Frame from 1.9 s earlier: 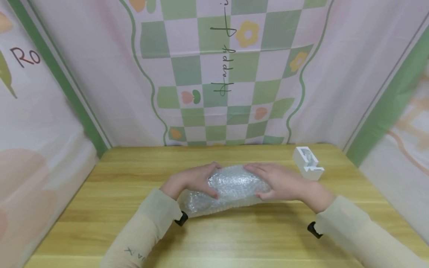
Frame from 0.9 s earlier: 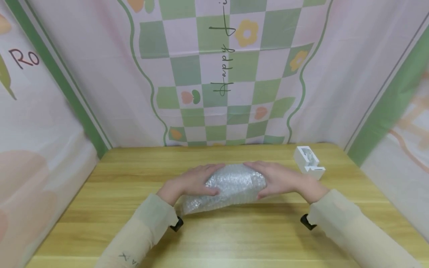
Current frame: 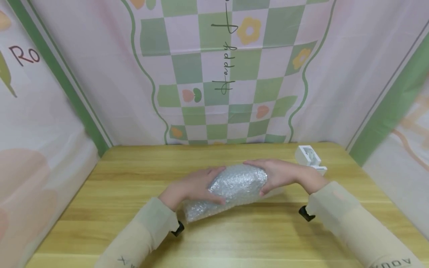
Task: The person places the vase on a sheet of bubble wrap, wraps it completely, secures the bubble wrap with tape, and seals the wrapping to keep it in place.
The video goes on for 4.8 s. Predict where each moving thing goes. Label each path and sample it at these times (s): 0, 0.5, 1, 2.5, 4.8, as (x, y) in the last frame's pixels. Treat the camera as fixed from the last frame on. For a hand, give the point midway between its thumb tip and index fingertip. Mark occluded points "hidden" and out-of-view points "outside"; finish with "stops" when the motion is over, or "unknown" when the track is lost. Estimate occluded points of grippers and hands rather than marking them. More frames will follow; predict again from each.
right hand: (261, 178) (261, 178) (262, 177) (313, 154) unknown

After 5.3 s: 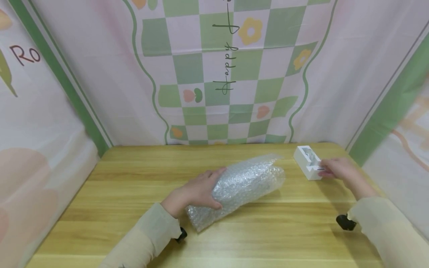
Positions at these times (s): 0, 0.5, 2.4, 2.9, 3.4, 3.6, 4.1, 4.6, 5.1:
piece of clear tape: hidden (321, 169) hidden hidden (317, 176) (315, 177) (310, 178) (299, 182) (286, 187)

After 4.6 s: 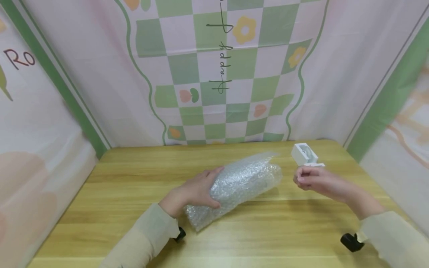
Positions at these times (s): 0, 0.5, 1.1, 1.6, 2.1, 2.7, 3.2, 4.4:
piece of clear tape: (296, 179) (283, 185) (248, 191) (237, 189) (237, 190) (237, 191) (239, 192) (235, 186)
right hand: (308, 182) (293, 189) (260, 196) (247, 193) (248, 194) (246, 194) (248, 194) (245, 189)

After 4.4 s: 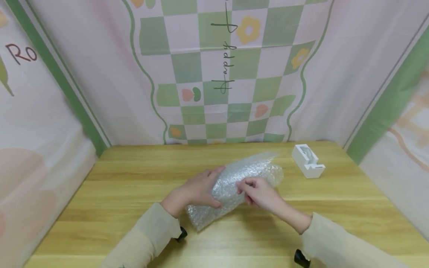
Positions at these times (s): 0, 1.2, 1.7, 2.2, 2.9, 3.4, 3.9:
right hand: (247, 189) (254, 192) (253, 191) (247, 188) (258, 190) (262, 190) (267, 191)

